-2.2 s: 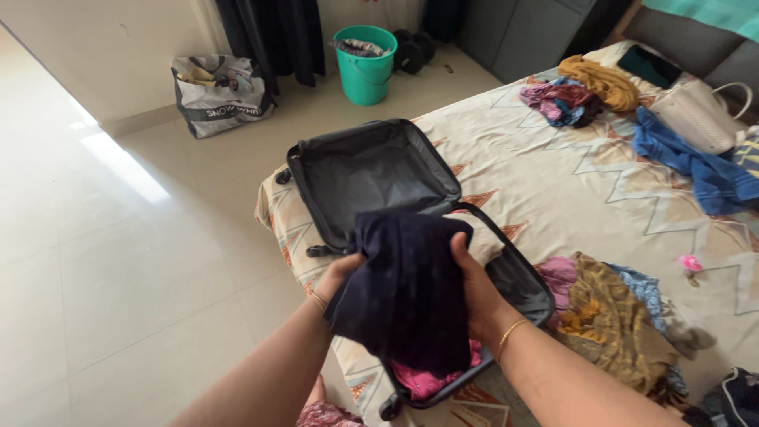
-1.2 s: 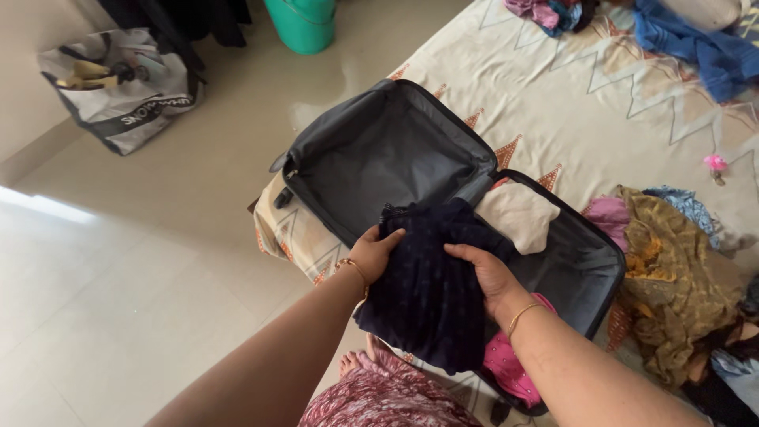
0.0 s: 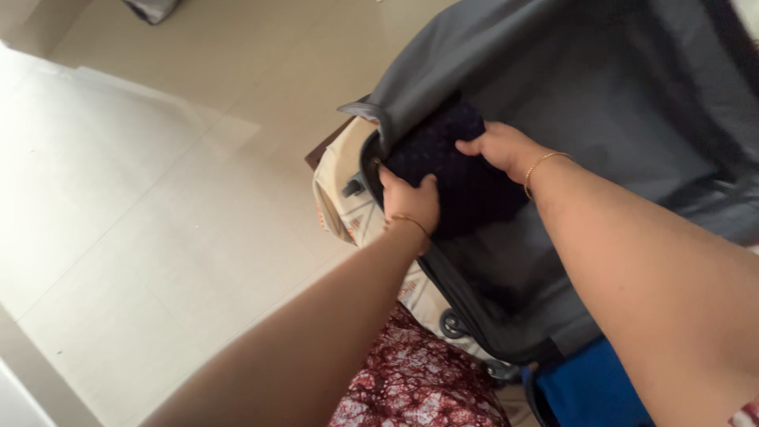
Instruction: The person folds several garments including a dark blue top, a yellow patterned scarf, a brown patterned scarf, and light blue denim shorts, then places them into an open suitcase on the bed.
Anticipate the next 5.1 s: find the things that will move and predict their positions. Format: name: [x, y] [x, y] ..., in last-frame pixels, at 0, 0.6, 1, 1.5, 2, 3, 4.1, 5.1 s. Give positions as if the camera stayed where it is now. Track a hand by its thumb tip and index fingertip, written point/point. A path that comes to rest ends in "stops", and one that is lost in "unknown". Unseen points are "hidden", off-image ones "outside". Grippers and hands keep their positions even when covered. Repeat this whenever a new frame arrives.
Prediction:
dark blue folded top: [453, 168] [453, 154] [400, 132] stops
left hand: [432, 177]/[378, 161] [437, 219]/[433, 192] [423, 276]/[425, 247] [498, 387]/[502, 340] outside outside outside unknown
right hand: [458, 144]/[458, 134] [445, 222]/[443, 170] [449, 272]/[445, 227] [560, 426]/[560, 397] outside outside unknown

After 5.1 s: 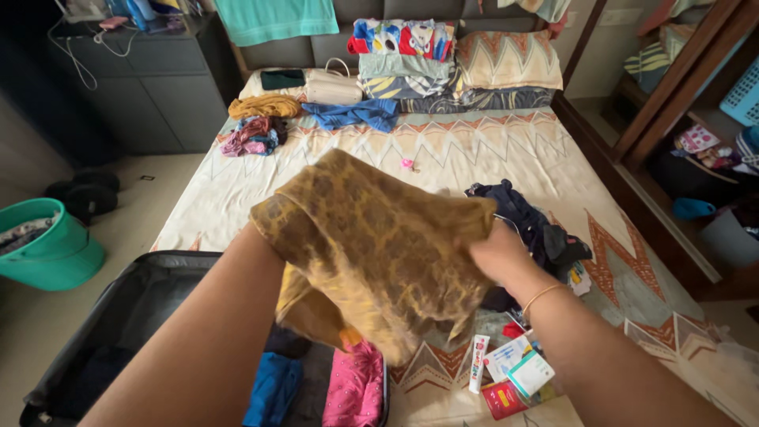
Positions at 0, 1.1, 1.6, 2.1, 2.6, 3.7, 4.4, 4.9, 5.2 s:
yellow patterned scarf: [374, 255] [339, 171] [391, 281] [467, 270] [439, 230] [410, 227] [413, 345] [474, 198] [447, 280]
left hand: [306, 145]/[356, 142] [303, 29]/[359, 17] [388, 158]/[427, 165] [424, 197]/[464, 228] [351, 71]/[394, 76] [251, 37]/[297, 27] [333, 218]/[340, 229] [365, 141]/[383, 138] [304, 172]/[319, 182]
right hand: [457, 235]/[472, 216] [375, 261]/[414, 215] [417, 209]/[394, 213] [507, 181]/[488, 184] [582, 194]/[546, 188] [576, 240]/[568, 235] outside [578, 164]/[559, 157] [571, 302]/[566, 296]

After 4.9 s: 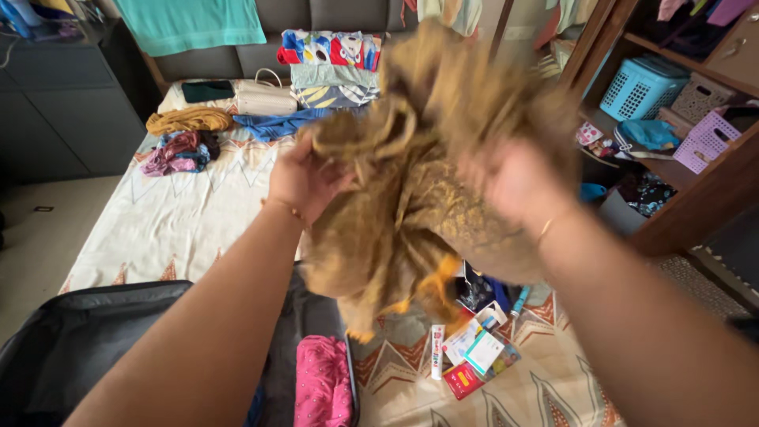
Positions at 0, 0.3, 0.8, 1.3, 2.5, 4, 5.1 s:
yellow patterned scarf: [415, 184] [399, 266] [375, 268] [379, 243] [387, 253] outside outside
left hand: [306, 136]/[323, 132] [243, 174]/[260, 183] [134, 137]/[159, 127] [161, 117]/[174, 112] [179, 106]/[183, 109] [578, 313]/[591, 309] [500, 237]/[498, 249]
right hand: [498, 143]/[482, 138] [507, 269]/[503, 265] [557, 207]/[542, 219] [603, 170]/[599, 161] [576, 141]/[574, 135] unknown

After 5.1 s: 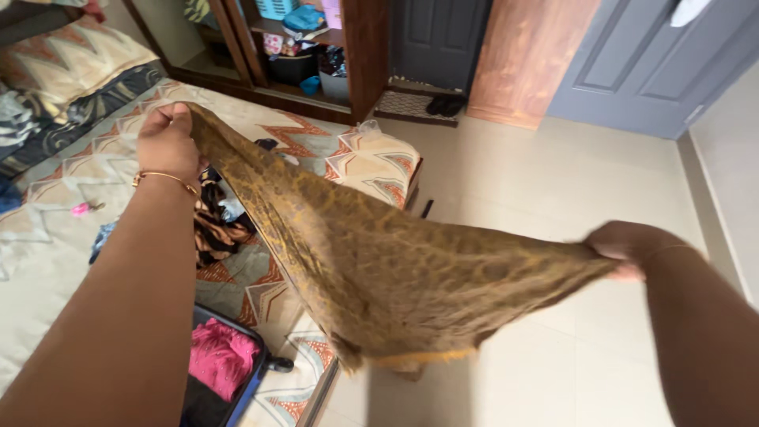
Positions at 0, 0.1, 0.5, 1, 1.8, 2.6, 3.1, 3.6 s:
yellow patterned scarf: [391, 279] [380, 273] [405, 244] [444, 246] [429, 221] [416, 211] [418, 197] [454, 203]
left hand: [182, 103]/[190, 113] [198, 103]/[204, 112] [197, 111]/[202, 112] [337, 95]/[347, 85] [455, 78]/[449, 90] [378, 66]/[375, 74] [347, 61]/[346, 66] [326, 103]/[332, 107]
right hand: [577, 234]/[571, 250] [551, 219]/[541, 231] [675, 211]/[672, 193] [600, 138]/[622, 109] [459, 106]/[470, 106] [439, 251]/[445, 246] [518, 215]/[523, 210] [642, 174]/[642, 186]

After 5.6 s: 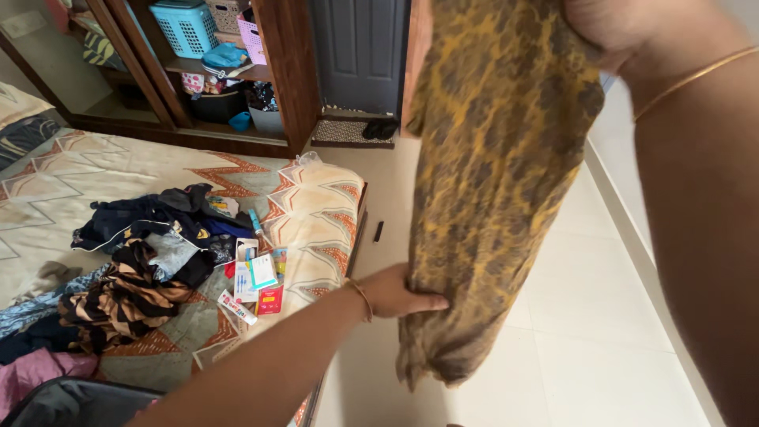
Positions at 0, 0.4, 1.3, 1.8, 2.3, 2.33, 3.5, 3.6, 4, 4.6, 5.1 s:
yellow patterned scarf: [498, 178] [447, 308] [398, 208] [378, 219] [300, 213] [295, 212] [249, 236] [253, 250] [264, 268] [278, 274] [284, 305]
left hand: [443, 302]/[440, 280] [435, 229]/[452, 245] [393, 167]/[399, 149] [343, 161]/[356, 149] [263, 147]/[258, 142] [257, 145]/[253, 141] [222, 266]/[223, 261] [224, 291]/[221, 289] [236, 318]/[234, 310] [246, 315]/[246, 313] [266, 327]/[263, 329]
right hand: outside [492, 212]/[446, 240] [451, 163]/[428, 170] [396, 137]/[386, 131] [315, 123]/[319, 120] [311, 122]/[316, 119] [266, 267]/[264, 267] [267, 292]/[268, 294] [274, 306]/[275, 309] [271, 317]/[265, 288] [287, 343]/[290, 349]

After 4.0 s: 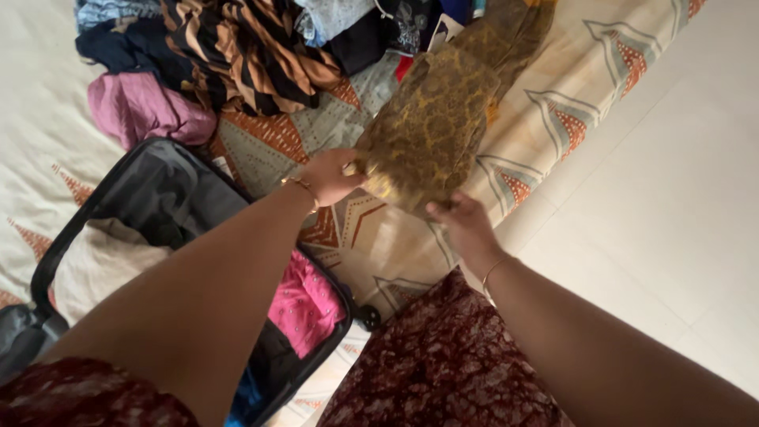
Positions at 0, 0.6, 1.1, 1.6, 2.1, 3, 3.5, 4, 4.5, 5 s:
yellow patterned scarf: [441, 119] [448, 122] [431, 178] [430, 173] [424, 194] [409, 194] [370, 257] outside outside outside
left hand: [362, 180]/[362, 161] [371, 155]/[371, 149] [397, 210]/[389, 200] [365, 211]/[371, 208] [392, 188]/[377, 174] [409, 192]/[390, 178] [346, 227]/[374, 226] outside/[212, 407] outside outside
right hand: [431, 208]/[428, 208] [410, 199]/[422, 150] [411, 235]/[410, 239] [400, 241]/[419, 194] [419, 227]/[418, 230] [413, 208]/[413, 192] [370, 241]/[356, 242] outside/[215, 426] outside outside

